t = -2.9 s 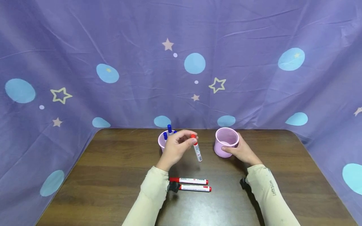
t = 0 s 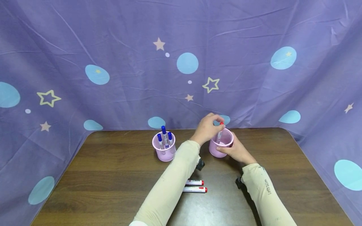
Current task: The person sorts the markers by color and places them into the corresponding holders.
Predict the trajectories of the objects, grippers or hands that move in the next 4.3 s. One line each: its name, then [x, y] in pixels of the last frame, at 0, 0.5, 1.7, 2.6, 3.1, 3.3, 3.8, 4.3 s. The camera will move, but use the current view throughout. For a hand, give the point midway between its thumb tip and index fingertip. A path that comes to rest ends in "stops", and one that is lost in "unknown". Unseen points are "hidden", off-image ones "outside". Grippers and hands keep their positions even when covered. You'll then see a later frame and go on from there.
red-capped white marker: [187, 183] [187, 183] [187, 183] [185, 180] [184, 172] [184, 168] [185, 164] [183, 160]
left hand: [220, 124] [220, 119] [170, 176] [170, 176] [167, 175] [169, 171] [174, 162] [178, 153]

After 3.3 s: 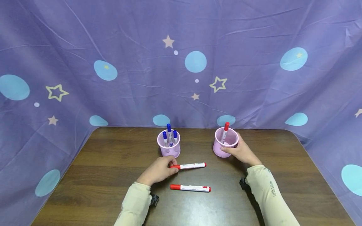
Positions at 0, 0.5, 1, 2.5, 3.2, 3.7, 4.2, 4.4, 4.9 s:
red-capped white marker: [188, 166] [189, 163] [187, 159] [216, 127] [221, 137] stops
left hand: [173, 169] [178, 161] [184, 152] [213, 117] [219, 130] [220, 132] [222, 131] [222, 130] [220, 127]

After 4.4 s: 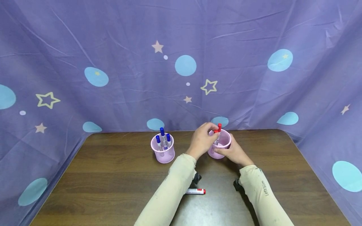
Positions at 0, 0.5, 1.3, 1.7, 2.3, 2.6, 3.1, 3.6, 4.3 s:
red-capped white marker: [188, 191] [188, 191] [188, 191] [188, 191] [185, 190] [184, 188] [184, 185] [184, 183] [186, 180]
left hand: [215, 131] [212, 128] [185, 164] [171, 184] [166, 191] [165, 188] [167, 184] [168, 181] [177, 173]

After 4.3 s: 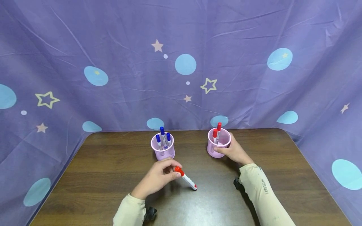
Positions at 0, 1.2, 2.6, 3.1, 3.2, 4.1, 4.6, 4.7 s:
red-capped white marker: [186, 179] [203, 147] [224, 133] [225, 136] stops
left hand: [178, 172] [200, 136] [225, 123] [225, 127] [225, 127] stops

